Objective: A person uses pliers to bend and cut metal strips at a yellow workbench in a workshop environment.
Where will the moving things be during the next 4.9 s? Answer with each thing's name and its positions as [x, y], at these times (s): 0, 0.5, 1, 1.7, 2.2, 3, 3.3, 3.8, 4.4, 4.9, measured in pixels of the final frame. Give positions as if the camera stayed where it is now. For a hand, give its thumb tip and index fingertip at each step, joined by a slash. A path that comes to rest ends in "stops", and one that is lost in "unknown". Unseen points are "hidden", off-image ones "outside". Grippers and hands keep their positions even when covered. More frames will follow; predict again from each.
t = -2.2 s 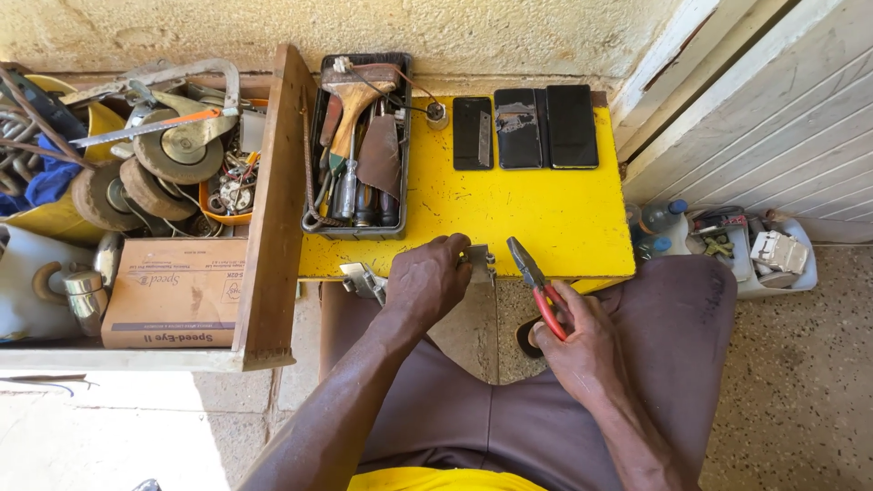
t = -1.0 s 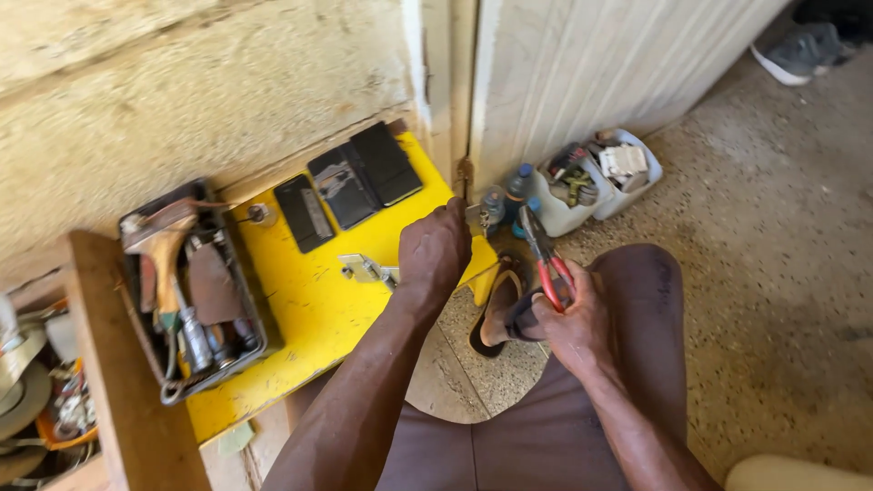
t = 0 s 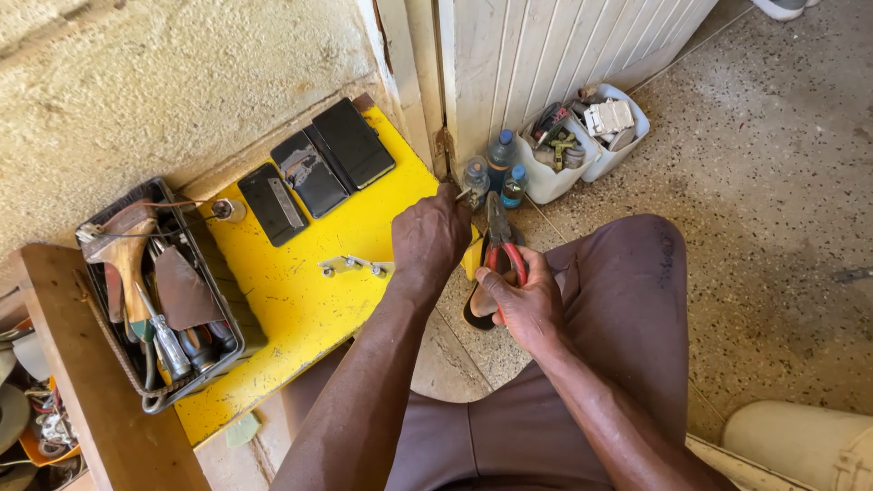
red-handled pliers: [501, 239] [486, 231] [483, 223] [509, 217] [507, 163] [476, 167] [477, 169] [470, 182] [486, 176] [486, 177]
hinged metal plate strip: [396, 263] [393, 261] [393, 258] [397, 262] [397, 258] [423, 236] [417, 228] stops
left hand: [465, 204]/[453, 207] [465, 206]/[456, 208] [460, 206]/[456, 208] [455, 204]/[456, 209] [466, 216]/[456, 204] [423, 234]/[424, 231] [418, 224]/[417, 222] stops
right hand: [478, 268]/[508, 253] [470, 255]/[486, 245] [468, 240]/[484, 231] [491, 260]/[494, 243] [484, 206]/[491, 187] [479, 205]/[483, 196] [482, 206]/[485, 200] [483, 220]/[486, 212] [495, 215]/[493, 209] [495, 216]/[493, 211]

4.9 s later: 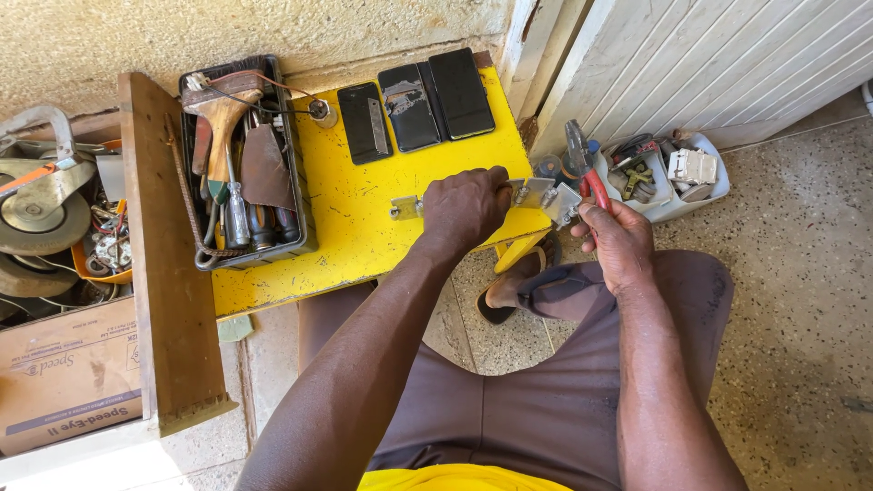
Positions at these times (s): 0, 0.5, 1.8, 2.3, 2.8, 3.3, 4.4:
left hand: [510, 186]/[506, 188] [511, 186]/[506, 187] [511, 186]/[505, 186] [490, 207]/[502, 171] [485, 219]/[480, 199] stops
right hand: [581, 209]/[580, 204] [583, 207]/[580, 204] [582, 208]/[580, 204] [583, 206]/[581, 202] [582, 208]/[580, 203] [582, 209]/[581, 203] [564, 209]/[574, 207]

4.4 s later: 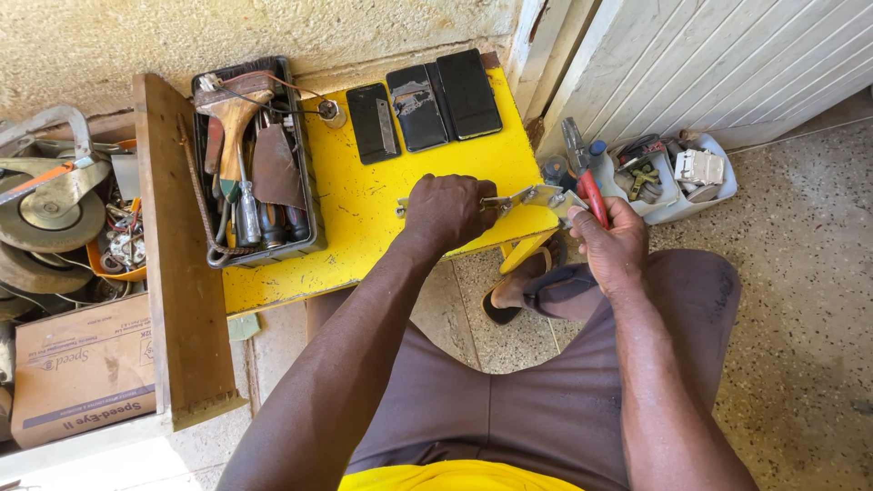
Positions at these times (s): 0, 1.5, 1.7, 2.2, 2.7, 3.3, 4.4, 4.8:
red-handled pliers: [582, 169] [561, 163] [558, 162] [560, 163] [553, 169] [556, 160] [592, 151] [594, 156]
hinged metal plate strip: [499, 203] [483, 216] [478, 210] [475, 204] [469, 205] [464, 207] [506, 207] [498, 204]
left hand: [491, 216]/[487, 201] [503, 217]/[513, 213] [504, 209]/[513, 205] [509, 190]/[516, 188] [508, 195]/[515, 191] [517, 192]/[522, 195] [549, 191]/[546, 189] [549, 191]/[544, 190]
right hand: [570, 209]/[580, 207] [551, 209]/[550, 196] [550, 205]/[550, 194] [524, 203]/[537, 198] [516, 211]/[545, 198] [526, 196]/[550, 198] [587, 186]/[597, 185] [584, 186]/[595, 191]

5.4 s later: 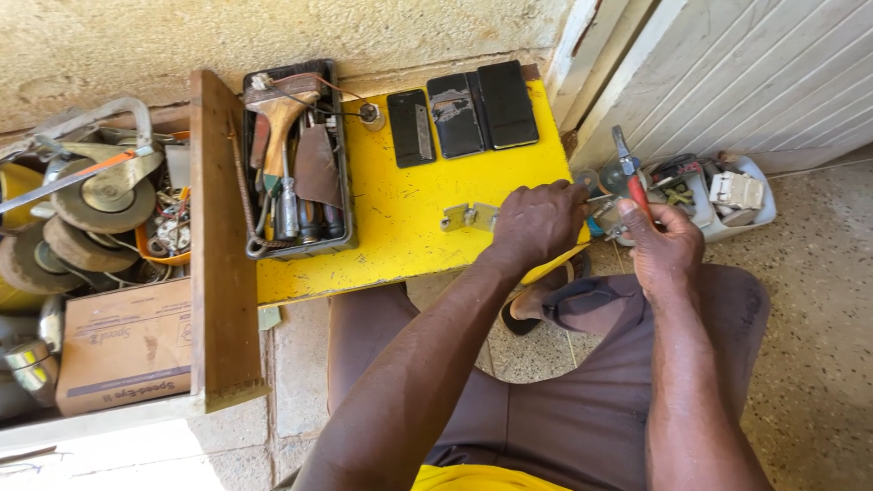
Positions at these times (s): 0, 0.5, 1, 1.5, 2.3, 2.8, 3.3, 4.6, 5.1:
left hand: [582, 207]/[581, 203] [563, 216]/[585, 173] [479, 239]/[481, 204] [475, 218]/[471, 209] [470, 234]/[465, 206] [463, 222]/[463, 210] [462, 224]/[462, 211] [462, 228]/[463, 214] [468, 233]/[458, 182]

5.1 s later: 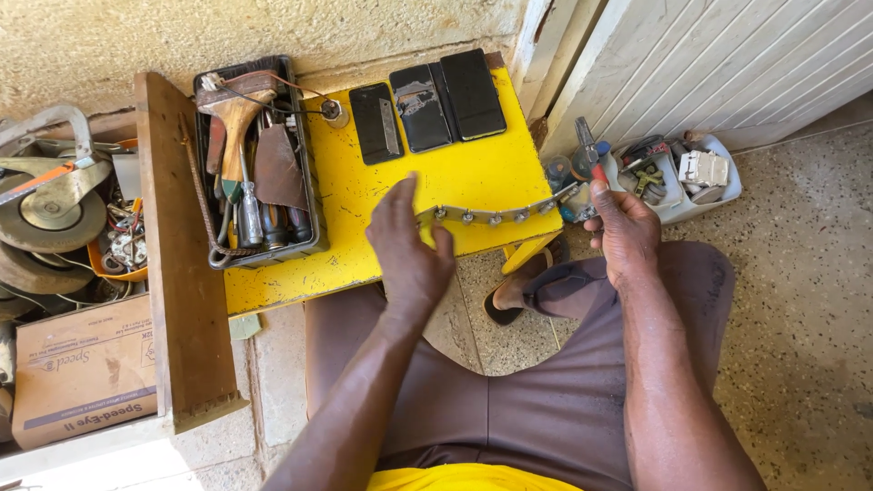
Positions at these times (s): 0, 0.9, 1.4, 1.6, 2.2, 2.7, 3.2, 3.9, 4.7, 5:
red-handled pliers: [595, 165] [647, 199] [605, 245] [601, 241] [588, 237] [574, 233] [591, 248] [578, 266] [583, 254] [582, 257]
hinged metal plate strip: [498, 215] [484, 219] [483, 220] [483, 217] [484, 221] [482, 220] [474, 215] [440, 221] [448, 215] [448, 210]
left hand: [438, 229]/[423, 178] [559, 194]/[558, 184] [556, 197]/[555, 185] [555, 196]/[557, 180] [546, 204]/[556, 189] [543, 206]/[554, 192] [547, 210]/[550, 198] [518, 242]/[518, 216] [515, 274]/[523, 213] [509, 275]/[528, 208]
right hand: [595, 184]/[598, 204] [627, 236]/[641, 228] [593, 286]/[618, 270] [587, 283]/[609, 272] [550, 264]/[581, 264] [549, 244]/[561, 257] [578, 264]/[575, 267] [599, 301]/[587, 293] [591, 276]/[600, 275] [600, 283]/[606, 283]

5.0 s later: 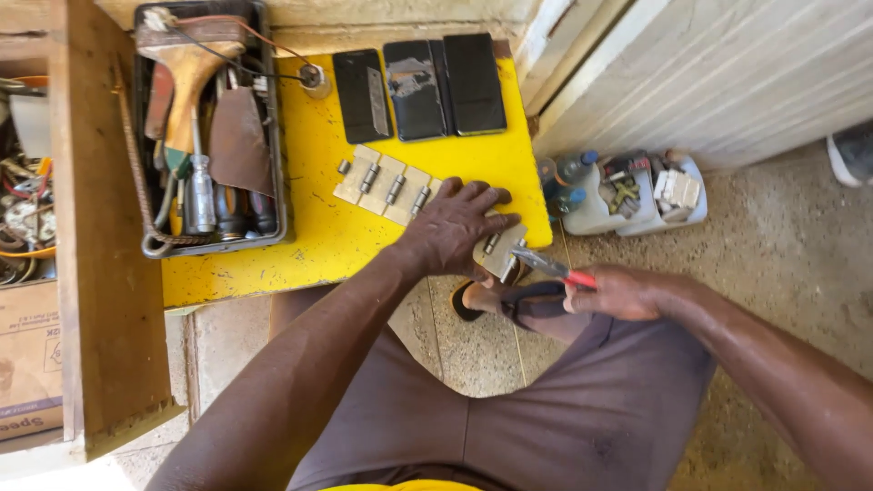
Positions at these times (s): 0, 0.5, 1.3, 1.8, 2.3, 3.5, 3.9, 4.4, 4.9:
red-handled pliers: [563, 273] [560, 276] [510, 296] [598, 297] [606, 235] [644, 263] [647, 261] [631, 203] [612, 167]
hinged metal plate strip: [432, 209] [435, 205] [398, 215] [509, 217] [504, 215] [533, 198] [546, 200] [541, 166] [540, 146]
left hand: [490, 287]/[518, 218] [487, 290]/[518, 223] [454, 283]/[473, 227] [549, 296]/[570, 233] [533, 214]/[558, 158] [503, 113]/[507, 84] [517, 158]/[514, 151] [520, 138]/[506, 131] [531, 111]/[512, 94]
right hand: [578, 302]/[583, 302] [575, 306]/[592, 309] [501, 322]/[511, 325] [583, 316]/[601, 339] [568, 262]/[588, 245] [591, 259]/[606, 259] [593, 257]/[607, 259] [580, 203]/[593, 202] [571, 179]/[577, 177]

